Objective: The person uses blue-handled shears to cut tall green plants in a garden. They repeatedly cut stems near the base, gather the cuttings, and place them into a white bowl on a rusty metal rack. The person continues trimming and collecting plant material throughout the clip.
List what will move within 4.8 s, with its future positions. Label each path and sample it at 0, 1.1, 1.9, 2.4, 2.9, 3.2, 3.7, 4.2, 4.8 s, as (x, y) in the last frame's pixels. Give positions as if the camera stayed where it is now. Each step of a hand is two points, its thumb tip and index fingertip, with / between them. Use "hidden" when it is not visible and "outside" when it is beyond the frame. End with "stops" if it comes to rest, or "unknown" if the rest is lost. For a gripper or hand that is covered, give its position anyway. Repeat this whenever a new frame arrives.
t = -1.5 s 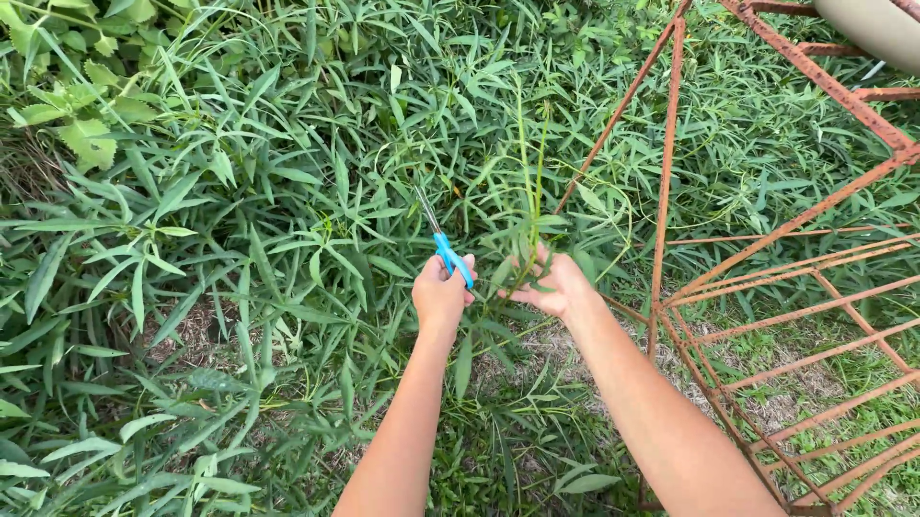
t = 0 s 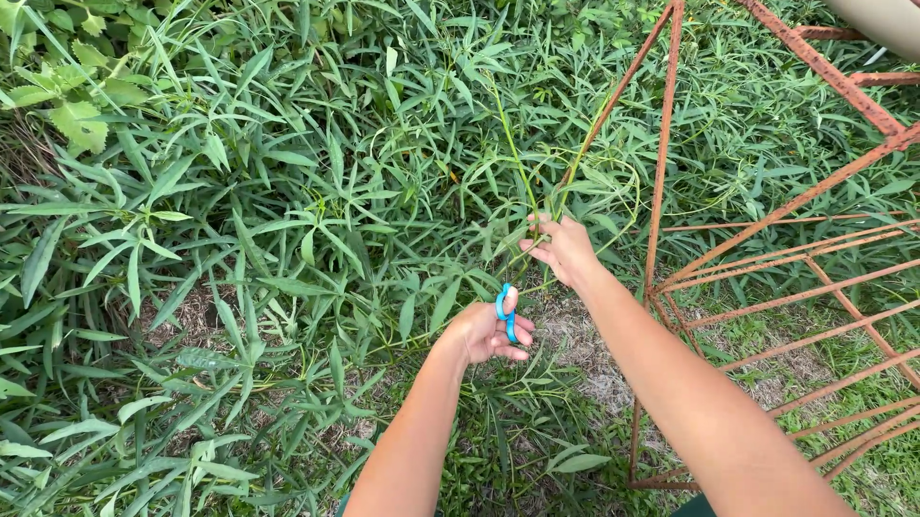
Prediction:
blue-handled shears: (505, 297) (499, 294) (513, 296) (509, 293) (476, 278) (455, 265) (482, 254) stops
bunch of leafy green cuttings: (539, 215) (553, 212) (555, 209) (553, 212) (549, 213) (542, 218) (530, 231) (521, 234) (503, 238)
left hand: (514, 285)/(526, 325) (489, 271)/(514, 317) (510, 278)/(530, 322) (512, 286)/(526, 324) (491, 279)/(500, 305) (488, 274)/(483, 282) (503, 277)/(506, 271) (511, 273)/(515, 268) (496, 276)/(501, 275)
right hand: (544, 223)/(536, 219) (556, 218)/(549, 214) (554, 213)/(545, 209) (553, 213)/(544, 210) (550, 218)/(543, 215) (540, 223)/(532, 220) (527, 234)/(514, 232) (520, 243)/(509, 232) (529, 237)/(524, 233)

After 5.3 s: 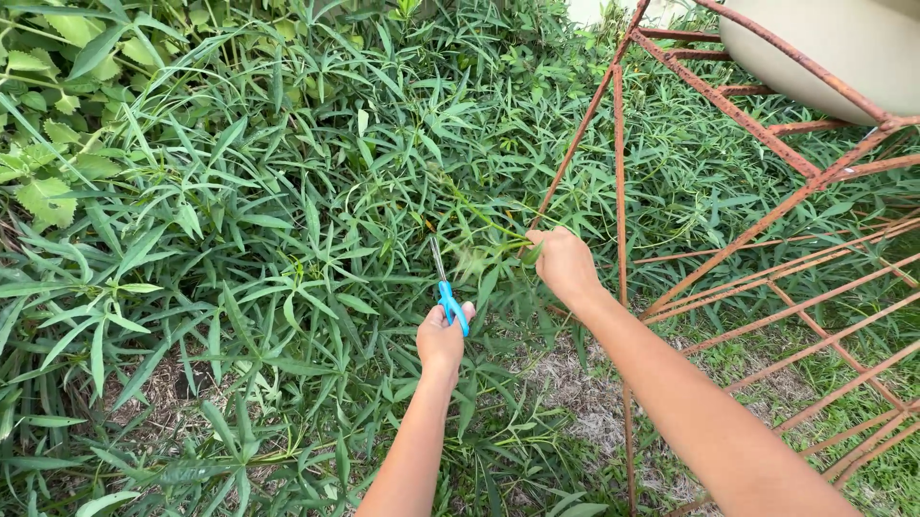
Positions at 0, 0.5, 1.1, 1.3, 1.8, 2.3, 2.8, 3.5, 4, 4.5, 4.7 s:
blue-handled shears: (446, 289) (484, 237) (476, 194) (483, 199) (486, 192) (485, 204) (487, 211) (463, 182) (474, 189) (465, 84) outside
bunch of leafy green cuttings: (510, 240) (526, 253) (541, 218) (543, 211) (544, 206) (531, 208) (537, 211) (524, 169) (517, 196) (505, 127) (531, 13)
left hand: (468, 305)/(462, 312) (517, 263)/(490, 241) (520, 209)/(514, 204) (523, 208)/(513, 203) (518, 199)/(507, 193) (519, 208)/(512, 207) (518, 223)/(511, 220) (512, 185)/(503, 184) (504, 200)/(499, 195) (502, 120)/(495, 126) (542, 21)/(522, 43)
right hand: (541, 248)/(530, 236) (537, 263)/(531, 270) (609, 210)/(609, 183) (671, 181)/(670, 158) (699, 187)/(696, 171) (678, 206)/(678, 193) (679, 208)/(677, 195) (688, 205)/(688, 196) (638, 228)/(637, 235) (692, 100)/(728, 89) (728, 0)/(728, 2)

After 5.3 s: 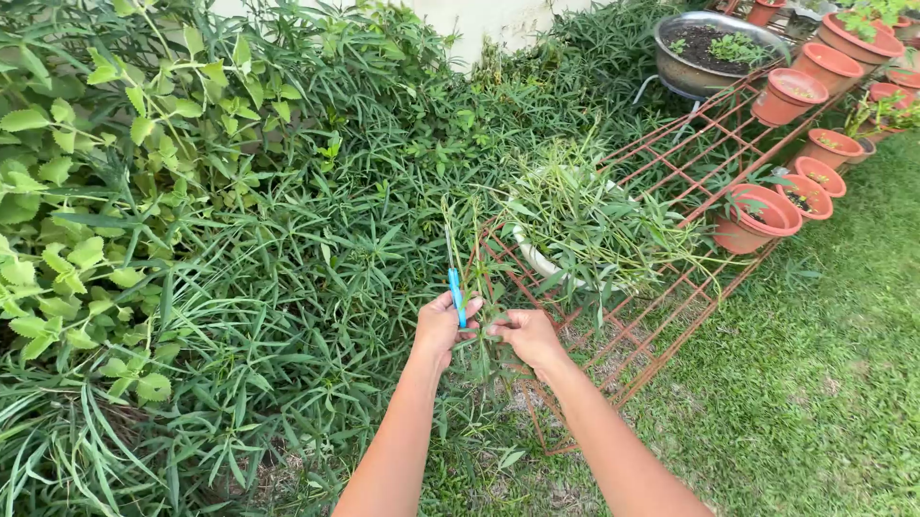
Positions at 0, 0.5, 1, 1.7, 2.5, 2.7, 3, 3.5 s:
blue-handled shears: (454, 279) (450, 249) (454, 215) (488, 203) (502, 216) (498, 217) (482, 225) (485, 221)
bunch of leafy green cuttings: (480, 302) (496, 283) (495, 252) (528, 224) (559, 250) (558, 254) (572, 226) (568, 219)
left hand: (477, 302)/(475, 298) (472, 265)/(472, 264) (481, 222)/(480, 225) (515, 212)/(513, 215) (528, 220)/(528, 222) (522, 223)/(522, 226) (506, 228)/(510, 233) (507, 226)/(514, 236)
right hand: (491, 330)/(491, 330) (539, 316)/(538, 309) (618, 239)/(618, 233) (629, 207)/(628, 204) (567, 257)/(560, 256) (570, 252)/(565, 253) (581, 246)/(573, 242) (583, 236)/(575, 232)

